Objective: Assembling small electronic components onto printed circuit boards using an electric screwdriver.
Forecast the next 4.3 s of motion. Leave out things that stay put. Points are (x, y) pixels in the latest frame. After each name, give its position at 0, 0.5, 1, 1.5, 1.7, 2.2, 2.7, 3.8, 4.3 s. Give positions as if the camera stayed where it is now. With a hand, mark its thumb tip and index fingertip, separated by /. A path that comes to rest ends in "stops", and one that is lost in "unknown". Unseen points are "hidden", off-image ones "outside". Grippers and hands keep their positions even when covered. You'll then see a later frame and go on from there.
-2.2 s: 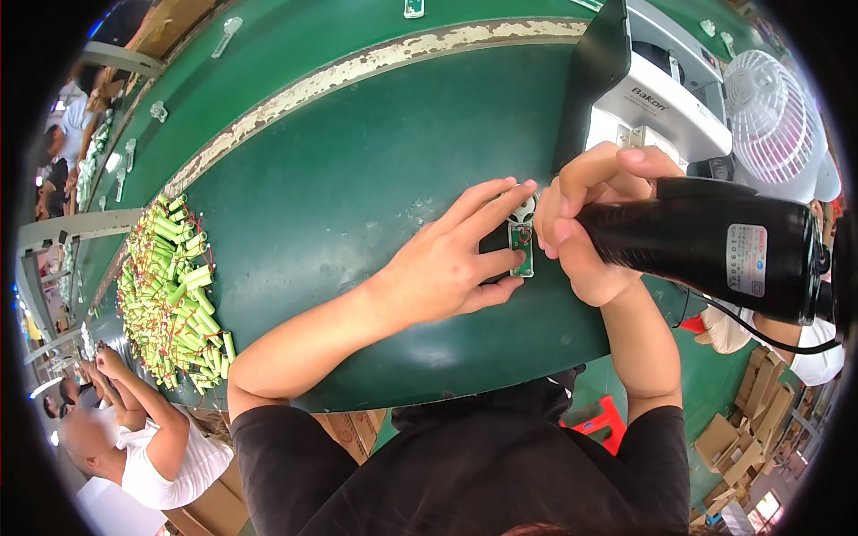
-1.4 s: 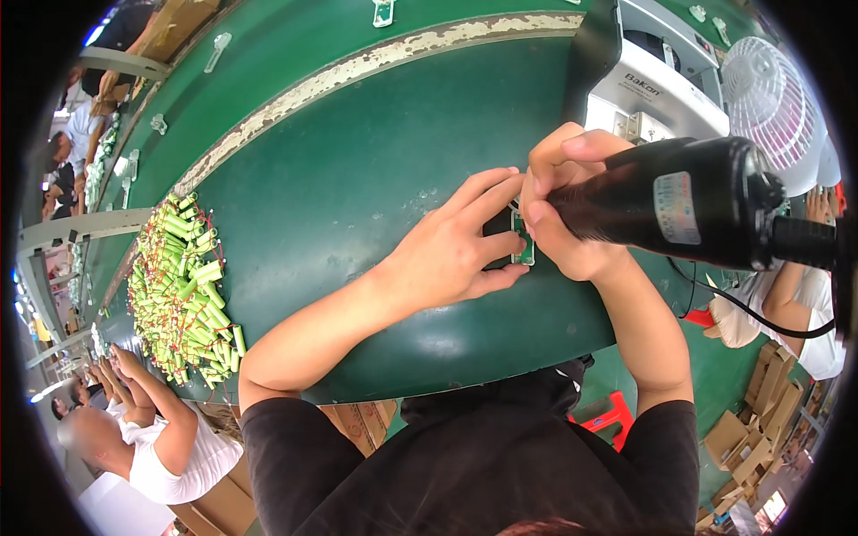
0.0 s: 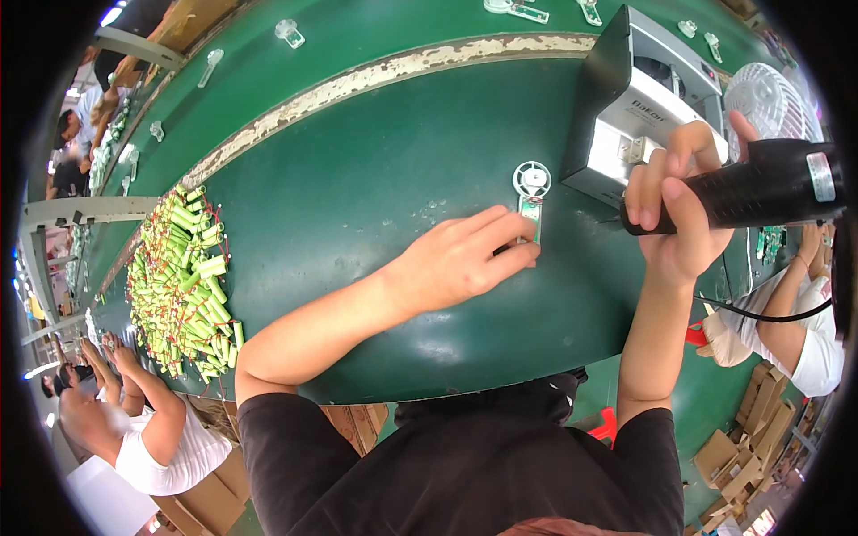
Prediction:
black electric screwdriver: (744, 192) (694, 219) (678, 220) (655, 197) (633, 162) (687, 205) (660, 180) (695, 194) (674, 192)
clear fan housing with circuit board: (531, 198) (526, 211) (526, 214) (531, 221) (533, 230) (486, 156) (300, 28) stops
clear fan housing with circuit board: (516, 9) (516, 9) (516, 9) (516, 9) (516, 9) (516, 9) (412, 21) (542, 226) (529, 230)
left hand: (510, 259)/(521, 243) (523, 270)/(534, 240) (523, 266)/(524, 249) (524, 264)/(523, 243) (527, 266)/(535, 235) (476, 183)/(474, 157) (446, 33)/(404, 8) (517, 275)/(527, 244) (518, 274)/(528, 246)
right hand: (670, 183)/(730, 102) (579, 203)/(664, 122) (561, 193)/(633, 125) (534, 201)/(560, 130) (528, 197)/(560, 121) (593, 191)/(654, 119) (577, 190)/(605, 137) (599, 182)/(641, 162) (568, 188)/(600, 175)

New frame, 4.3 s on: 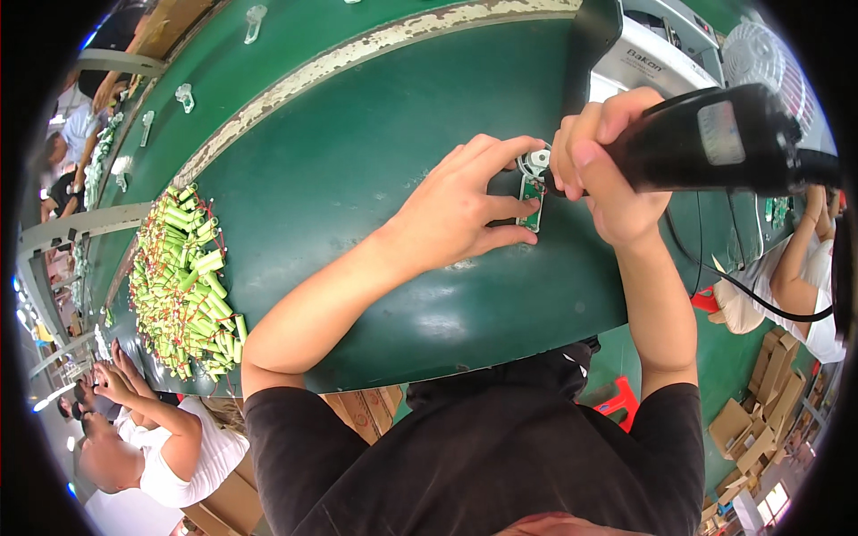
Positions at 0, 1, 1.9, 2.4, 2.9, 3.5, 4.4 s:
black electric screwdriver: (684, 145) (785, 152) (773, 170) (722, 153) (688, 152) (679, 155) (783, 171)
clear fan housing with circuit board: (532, 188) (168, 124) stops
clear fan housing with circuit board: hidden outside (543, 174) (544, 182) (539, 184) (498, 145) outside
clear fan housing with circuit board: outside outside outside outside outside outside (320, 44)
left hand: (524, 242)/(531, 212) (326, 18)/(324, 12) (517, 224)/(527, 196) (531, 237)/(530, 208) (533, 238)/(531, 209) (500, 167)/(493, 133) (321, 68)/(319, 62)
right hand: (570, 144)/(604, 129) (728, 103)/(752, 57) (767, 135)/(789, 82) (656, 136)/(682, 63) (570, 144)/(590, 96) (576, 151)/(612, 102) (753, 120)/(794, 100)

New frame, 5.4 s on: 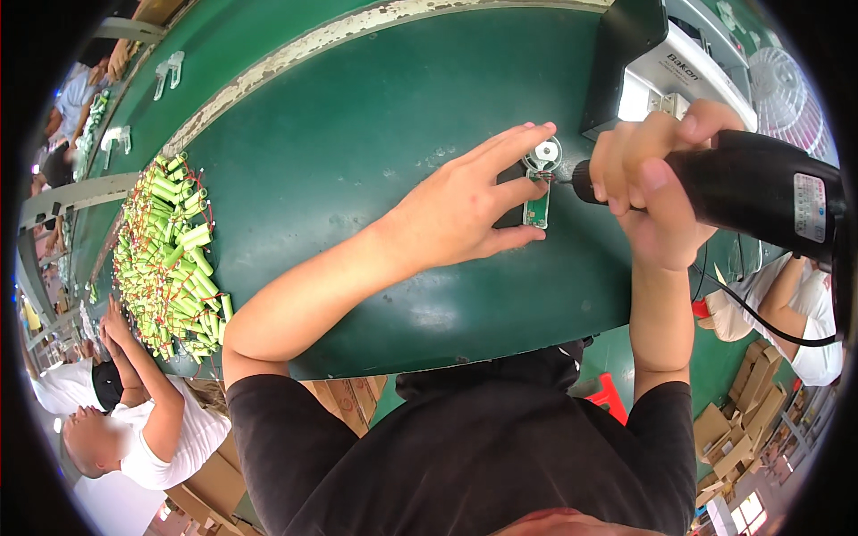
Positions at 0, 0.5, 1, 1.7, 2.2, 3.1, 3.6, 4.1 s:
black electric screwdriver: (717, 185) (704, 180) (718, 177) (762, 178) (776, 175) (717, 188) (702, 217) (691, 153)
clear fan housing with circuit board: (539, 181) (539, 181) (529, 174) (179, 55) stops
clear fan housing with circuit board: hidden hidden hidden outside (573, 196) (558, 181) (543, 192) outside
left hand: (531, 233)/(537, 196) (531, 235)/(528, 204) (526, 217)/(512, 196) outside (515, 195)/(551, 204) (532, 234)/(535, 215) (531, 235)/(535, 215) (448, 28)/(452, 6)
right hand: (639, 158)/(688, 112) (596, 155)/(642, 113) (605, 146)/(649, 105) (665, 135)/(715, 64) (767, 141)/(758, 149) (608, 161)/(655, 86) (582, 180)/(628, 142) (570, 154)/(604, 105)

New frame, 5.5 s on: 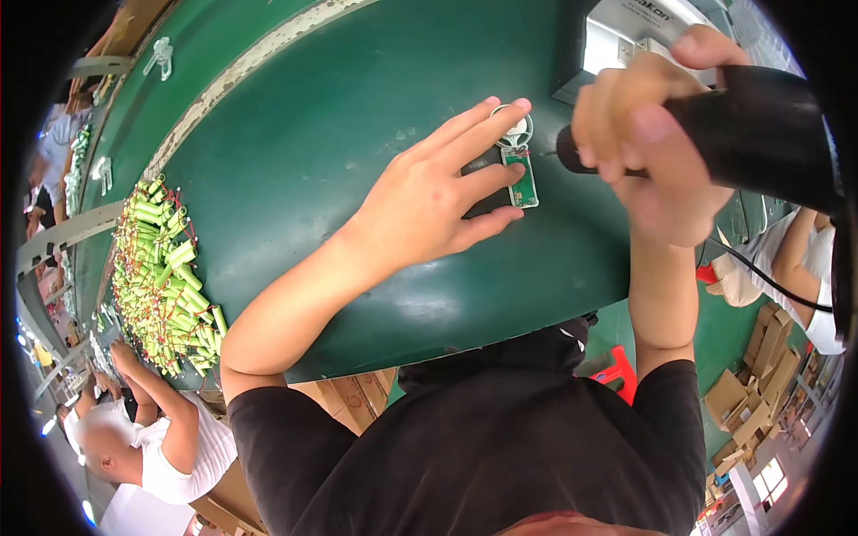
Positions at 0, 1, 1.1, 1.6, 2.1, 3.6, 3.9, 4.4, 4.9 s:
black electric screwdriver: (717, 134) (685, 109) (688, 112) (491, 80) (448, 144) stops
clear fan housing with circuit board: (516, 155) (515, 153) (479, 92) (155, 66) stops
left hand: (504, 209)/(513, 176) (510, 193)/(504, 157) (480, 134)/(471, 96) (385, 23)/outside outside (455, 379)/(450, 364) (454, 361)/(443, 349) (432, 392)/(441, 390) (370, 337)/(371, 328)
right hand: (655, 126)/(687, 22) (567, 114)/(603, 56) (589, 106)/(625, 43) (457, 121)/(478, 64) (475, 124)/(464, 92) (551, 378)/(551, 359) (548, 347)/(551, 336) (549, 384)/(545, 369) (544, 321)/(541, 317)

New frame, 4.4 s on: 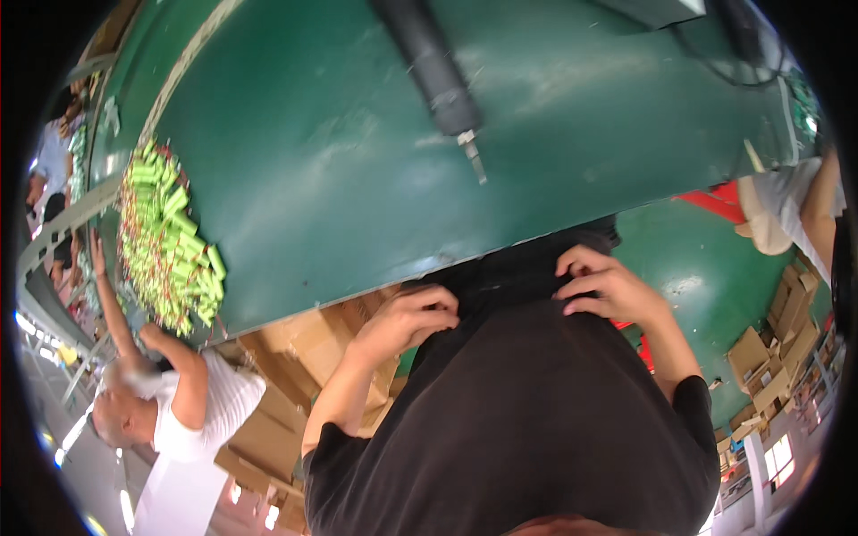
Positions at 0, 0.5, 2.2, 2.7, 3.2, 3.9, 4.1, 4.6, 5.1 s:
black electric screwdriver: (429, 64) (429, 64) (429, 64) (429, 64) (429, 64) (429, 64) (429, 64) (429, 64) outside
left hand: (443, 323)/(451, 320) (380, 272)/(380, 262) (402, 376)/(407, 364) (354, 391)/(362, 379) (435, 327)/(440, 315) (425, 235)/(425, 226) (417, 244)/(420, 235) (338, 323)/(354, 310) outside
right hand: (569, 312)/(564, 295) (560, 241)/(557, 238) (558, 298)/(555, 306) (604, 346)/(600, 351) (626, 306)/(615, 304) (601, 217)/(591, 207) (601, 222)/(589, 225) (451, 115)/(452, 49) (553, 34)/outside

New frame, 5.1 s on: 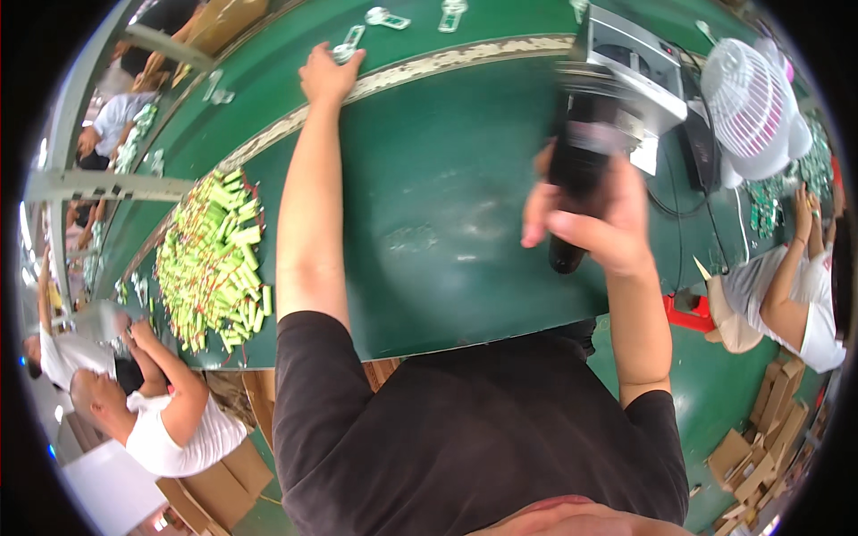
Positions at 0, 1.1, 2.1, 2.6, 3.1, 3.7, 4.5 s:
black electric screwdriver: (581, 167) (648, 149) (624, 138) (553, 124) (736, 155) (680, 134) (619, 142)
clear fan housing with circuit board: (349, 44) (529, 188) (529, 187) (408, 1) (408, 1) hidden hidden
clear fan housing with circuit board: (387, 19) (387, 19) (387, 19) (344, 32) (306, 48) (501, 170) (522, 195)
left hand: (363, 53)/(325, 47) (521, 233)/(531, 210) (532, 229)/(533, 205) (359, 41)/(345, 29) (330, 56)/(329, 44) (487, 223)/(505, 213) (516, 234)/(517, 212)
right hand: (555, 213)/(554, 146) (596, 141)/(594, 106) (555, 133)/(574, 123) (513, 167)/(516, 105) (715, 127)/(741, 88) (629, 123)/(641, 67) (538, 145)/(554, 103)

